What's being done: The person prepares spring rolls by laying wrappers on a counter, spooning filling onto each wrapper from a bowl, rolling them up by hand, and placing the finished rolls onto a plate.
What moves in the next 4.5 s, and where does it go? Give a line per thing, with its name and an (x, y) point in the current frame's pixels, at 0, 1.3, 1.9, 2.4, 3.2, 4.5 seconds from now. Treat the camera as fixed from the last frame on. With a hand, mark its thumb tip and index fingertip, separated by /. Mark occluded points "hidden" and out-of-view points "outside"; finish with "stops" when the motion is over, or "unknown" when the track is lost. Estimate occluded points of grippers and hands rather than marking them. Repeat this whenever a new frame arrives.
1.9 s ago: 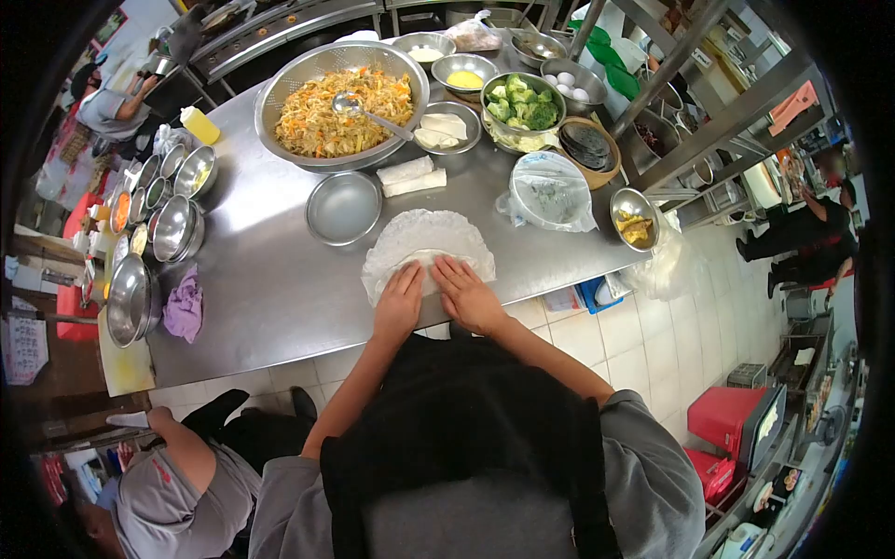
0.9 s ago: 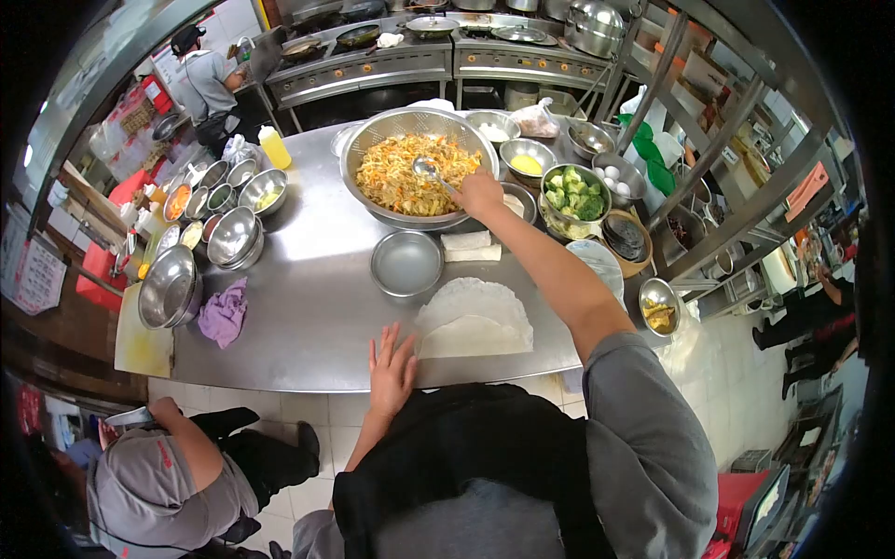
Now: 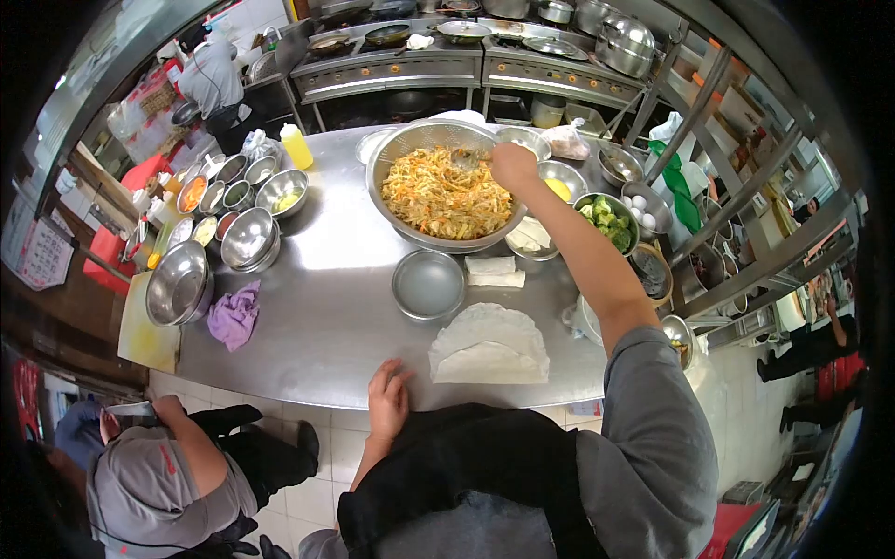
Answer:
metal spoon: (477, 158) (498, 189) (480, 209) (493, 194) (528, 341) (531, 360)
portion of shredded vegetable filling: hidden hidden hidden hidden (498, 337) (496, 358)
left hand: (401, 389)/(409, 374) (416, 387)/(425, 376) (415, 396)/(425, 384) (431, 395)/(441, 384) (452, 385)/(459, 373) (490, 369)/(489, 348)
right hand: (499, 165)/(500, 164) (500, 184)/(497, 185) (493, 216)/(494, 214) (503, 198)/(500, 203) (554, 344)/(542, 338) (560, 379)/(552, 371)

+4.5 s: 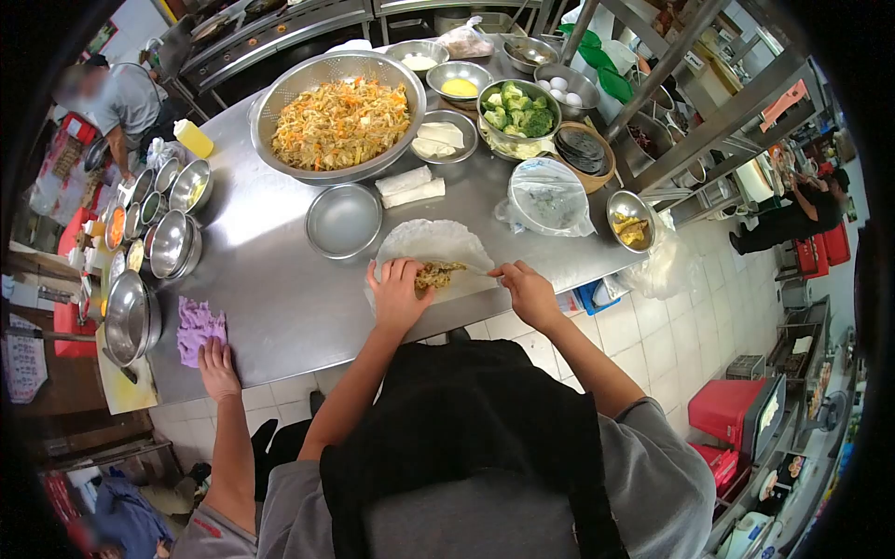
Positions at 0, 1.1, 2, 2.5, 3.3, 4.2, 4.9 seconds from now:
metal spoon: (467, 268) (373, 105) (398, 118) (395, 113) (468, 203) (479, 271) (445, 165)
left hand: (429, 289)/(421, 267) (410, 294)/(402, 284) (404, 296)/(401, 291) (401, 298)/(400, 287) (417, 297)/(412, 263) (452, 292)/(434, 246) (423, 305)/(404, 264)
right hand: (506, 281)/(495, 274) (389, 103)/(390, 105) (401, 112)/(409, 119) (403, 114)/(406, 122) (494, 215)/(492, 208) (502, 283)/(499, 276) (478, 183)/(472, 177)

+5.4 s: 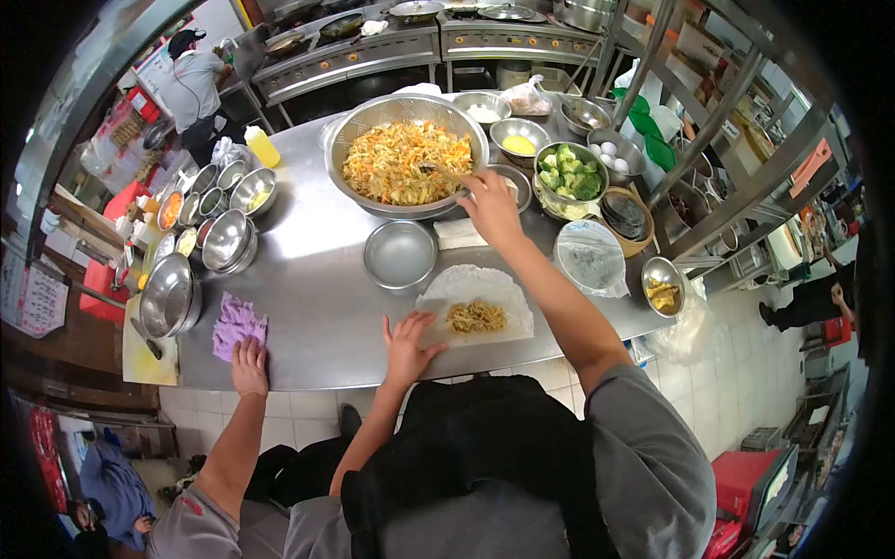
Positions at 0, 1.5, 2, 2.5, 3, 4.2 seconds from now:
left hand: (444, 348)/(433, 316) (469, 332)/(468, 308) (474, 324)/(470, 313) (471, 326)/(470, 310) (465, 333)/(466, 303) (448, 328)/(448, 309)
right hand: (464, 198)/(466, 183) (481, 332)/(481, 311) (479, 323)/(480, 311) (489, 323)/(488, 309) (492, 332)/(490, 307) (499, 329)/(495, 306)

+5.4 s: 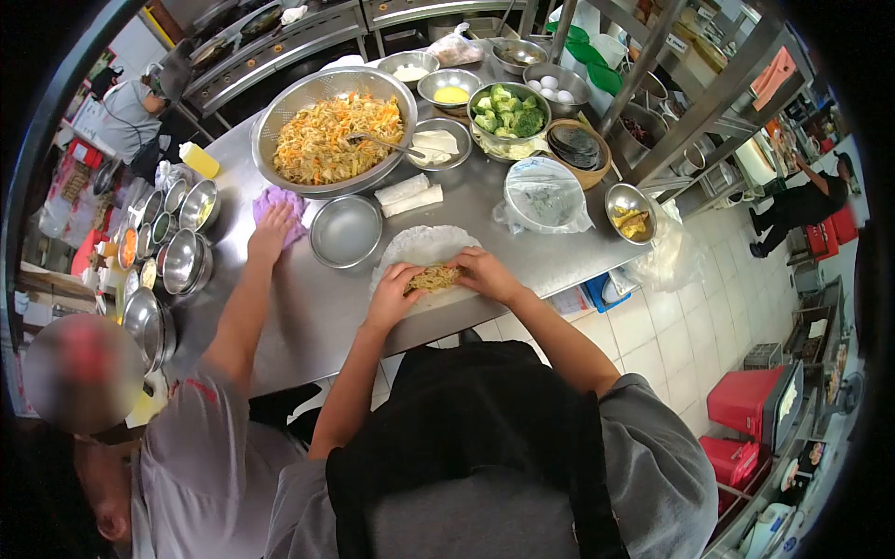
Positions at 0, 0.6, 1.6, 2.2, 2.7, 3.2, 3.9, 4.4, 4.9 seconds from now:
portion of shredded vegetable filling: (434, 278) (436, 278) (432, 276) (439, 275) (448, 274) (437, 275) (419, 281) stops
left hand: (427, 295)/(422, 270) (435, 292)/(430, 268) (425, 288)/(419, 268) (440, 284)/(434, 261) (456, 291)/(447, 265) (438, 297)/(431, 267) (386, 305)/(367, 304) (390, 303)/(374, 303) (384, 290)/(378, 297)
right hand: (457, 288)/(449, 266) (448, 287)/(438, 265) (451, 276)/(451, 265) (461, 281)/(455, 265) (467, 267)/(467, 265) (452, 269)/(453, 269) (420, 291)/(411, 267) (423, 292)/(414, 264) (412, 293)/(404, 275)

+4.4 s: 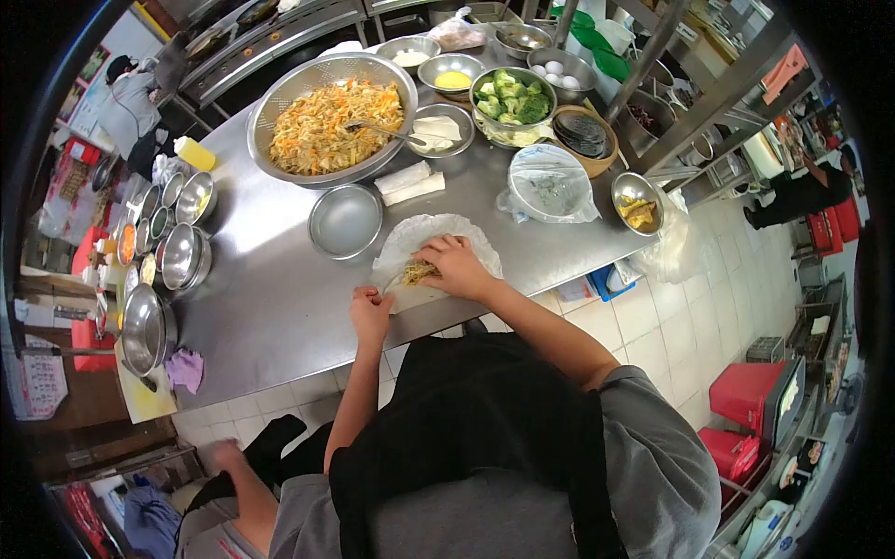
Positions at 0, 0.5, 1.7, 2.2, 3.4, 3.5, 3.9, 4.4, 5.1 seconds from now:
round white plate: hidden hidden hidden hidden hidden hidden hidden (601, 330) (357, 333)
left hand: (392, 294)/(375, 294) (385, 281)/(379, 288) (521, 331)/(525, 323) unknown
right hand: (425, 284)/(416, 255) (413, 284)/(405, 266) (574, 302)/(574, 295) (560, 238)/(567, 228) (578, 229)/(582, 224) (577, 229)/(581, 224) (591, 235)/(594, 232) (636, 341)/(637, 348) (414, 300)/(429, 292)

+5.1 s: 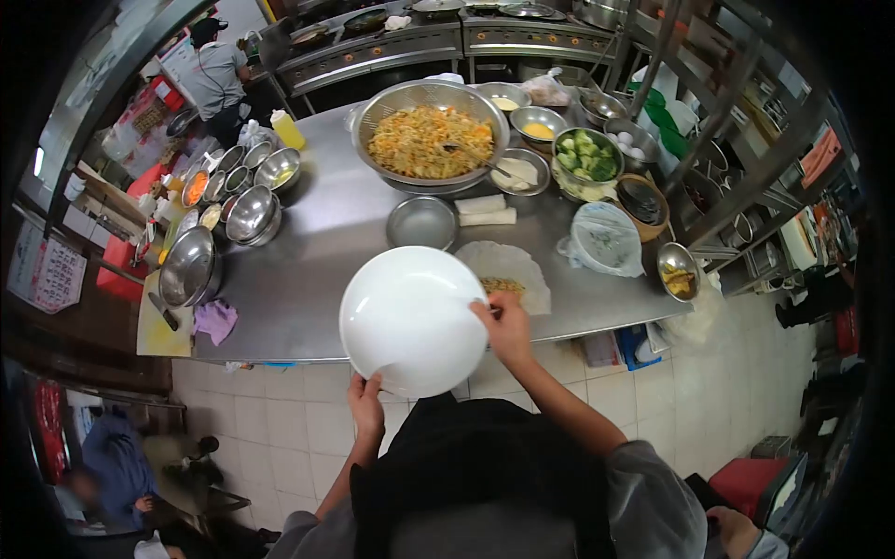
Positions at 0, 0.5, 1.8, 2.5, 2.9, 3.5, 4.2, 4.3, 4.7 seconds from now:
round white plate: (414, 321) (346, 303) stops
wrapped spring roll: (480, 205) (473, 207) (344, 273) stops
wrapped spring roll: hidden hidden (471, 201) (472, 201) (473, 204) (470, 216) (349, 290) stops
left hand: (377, 373)/(379, 364) (323, 353)/(327, 352) (305, 340)/(280, 335) (315, 316)/(293, 304) (317, 330)/(295, 318) (308, 334)/(287, 322) (340, 310)/(334, 293) (337, 308)/(331, 293) (338, 323)/(326, 305)
right hand: (473, 306)/(487, 304) (477, 213)/(476, 194) (346, 284)/(336, 265) (488, 211)/(482, 196) (480, 211)/(477, 194) (478, 226)/(481, 209) (371, 297)/(364, 280) (369, 297)/(363, 280) (485, 222)/(482, 205)

